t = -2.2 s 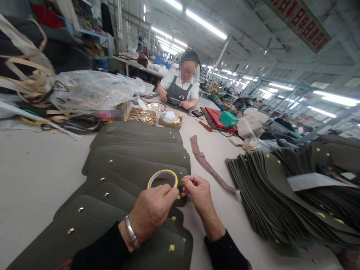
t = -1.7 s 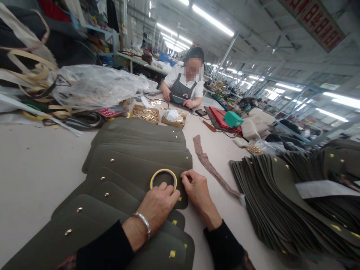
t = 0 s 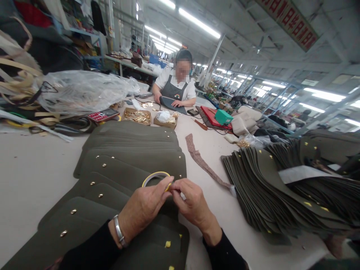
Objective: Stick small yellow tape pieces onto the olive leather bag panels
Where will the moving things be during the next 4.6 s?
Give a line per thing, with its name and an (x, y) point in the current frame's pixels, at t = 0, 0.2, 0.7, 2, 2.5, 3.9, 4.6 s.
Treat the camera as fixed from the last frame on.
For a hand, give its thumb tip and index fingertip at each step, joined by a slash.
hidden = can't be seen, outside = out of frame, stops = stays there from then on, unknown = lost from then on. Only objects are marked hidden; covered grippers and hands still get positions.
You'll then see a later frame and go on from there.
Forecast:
yellow tape roll: (156, 183) (157, 181) (164, 179) (158, 175) (157, 178) (157, 177) (152, 178)
left hand: (167, 193)/(172, 178) (167, 194)/(172, 190) (174, 187)/(174, 193) (167, 184)/(169, 187) (168, 188)/(174, 181) (165, 190)/(167, 192) (162, 186)/(164, 189)
right hand: (175, 191)/(169, 193) (178, 192)/(173, 196) (183, 174)/(183, 178) (181, 175)/(179, 179) (179, 187)/(174, 186) (178, 175)/(176, 178) (178, 176)/(175, 177)

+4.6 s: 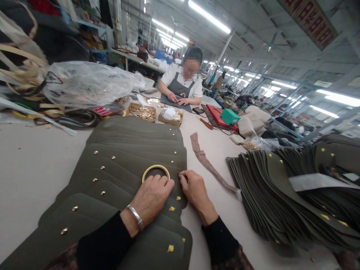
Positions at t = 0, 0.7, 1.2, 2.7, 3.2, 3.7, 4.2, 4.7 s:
yellow tape roll: (156, 178) (157, 176) (150, 180) (146, 171) (147, 175) (150, 177) (152, 178) (148, 175)
small yellow tape piece: hidden hidden hidden hidden hidden hidden (173, 179) (168, 185)
left hand: (166, 187)/(168, 190) (168, 187)/(174, 170) (162, 187)/(165, 189) (157, 179)/(159, 182) (159, 183)/(169, 172) (163, 188)/(169, 173) (163, 188)/(162, 195) (158, 187)/(160, 190)
right hand: (182, 176)/(179, 177) (178, 186)/(172, 183) (174, 189)/(168, 192) (172, 165)/(169, 167) (174, 165)/(173, 161) (171, 186)/(164, 190) (173, 179)/(173, 182) (172, 187)/(169, 192)

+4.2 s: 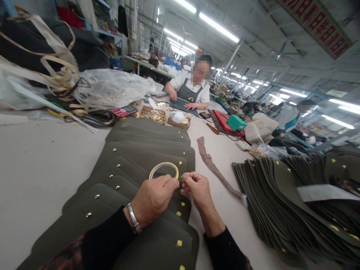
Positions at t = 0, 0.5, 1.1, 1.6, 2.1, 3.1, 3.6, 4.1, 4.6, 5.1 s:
yellow tape roll: (164, 175) (159, 173) (157, 173) (157, 171) (168, 175) (163, 163) (160, 168) (160, 168) (162, 167) (165, 164)
small yellow tape piece: (182, 178) (176, 183) (177, 184) hidden hidden hidden hidden hidden hidden hidden
small yellow tape piece: hidden hidden hidden hidden hidden (191, 172) (183, 174) (184, 174) hidden hidden
left hand: (174, 185)/(172, 191) (168, 185)/(169, 188) (170, 183)/(169, 185) (170, 182)/(170, 186) (176, 185)/(181, 170) (172, 172)/(173, 175) (170, 177)/(171, 181) (169, 177)/(172, 180) (173, 176)/(174, 179) (174, 175)/(176, 176)
right hand: (183, 178)/(182, 181) (180, 186)/(177, 190) (182, 183)/(180, 185) (179, 192)/(177, 197) (185, 187)/(180, 182) (193, 171)/(191, 173) (186, 175)/(182, 176) (192, 172)/(190, 171) (184, 173)/(182, 175) (184, 186)/(183, 189)

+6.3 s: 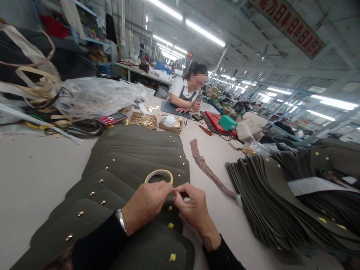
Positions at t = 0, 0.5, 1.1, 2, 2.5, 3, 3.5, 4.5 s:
small yellow tape piece: hidden (183, 179) (177, 178) (176, 176) hidden hidden hidden hidden
left hand: (168, 191)/(169, 196) (172, 193)/(172, 196) (166, 192)/(168, 194) (165, 192)/(167, 195) (168, 190)/(170, 193) (172, 192)/(179, 177) (174, 189)/(174, 194) (169, 188)/(169, 192)
right hand: (179, 193)/(175, 197) (183, 179)/(182, 183) (180, 179)/(177, 182) (179, 177)/(176, 180) (178, 194)/(178, 197) (180, 192)/(175, 191) (182, 192)/(179, 195) (186, 191)/(185, 195)

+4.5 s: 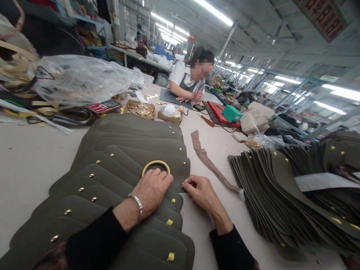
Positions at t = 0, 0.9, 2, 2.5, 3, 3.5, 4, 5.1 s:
yellow tape roll: (156, 173) (157, 170) (164, 177) (162, 174) stops
left hand: (168, 183)/(168, 186) (170, 180)/(170, 185) (174, 187)/(181, 172) (175, 185)/(174, 192) (170, 186)/(172, 189) (169, 187)/(171, 190) (170, 184)/(171, 186) (171, 183)/(179, 169)
right hand: (186, 185)/(185, 190) (185, 184)/(182, 188) (182, 187)/(176, 189) (184, 185)/(181, 187) (187, 174)/(187, 178) (188, 173)/(189, 167) (187, 174)/(182, 177) (179, 183)/(174, 181)

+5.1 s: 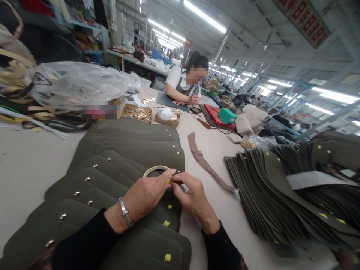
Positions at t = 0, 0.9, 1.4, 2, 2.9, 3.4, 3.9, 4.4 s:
yellow tape roll: (157, 176) (156, 169) (156, 171) (156, 170) (155, 166) (157, 171) stops
small yellow tape piece: hidden (178, 172) (177, 174) (175, 175) (175, 182) hidden hidden hidden
left hand: (168, 184)/(175, 171) (166, 183)/(166, 185) (166, 184)/(167, 186) (165, 183)/(166, 185) (165, 176)/(170, 174) (167, 178)/(171, 165) (168, 179)/(172, 171) (166, 181)/(168, 181)
right hand: (176, 184)/(170, 183) (182, 172)/(181, 176) (179, 174)/(177, 176) (179, 177)/(175, 177) (180, 177)/(175, 175) (175, 178)/(170, 179) (175, 179)/(169, 176) (175, 181)/(172, 184)

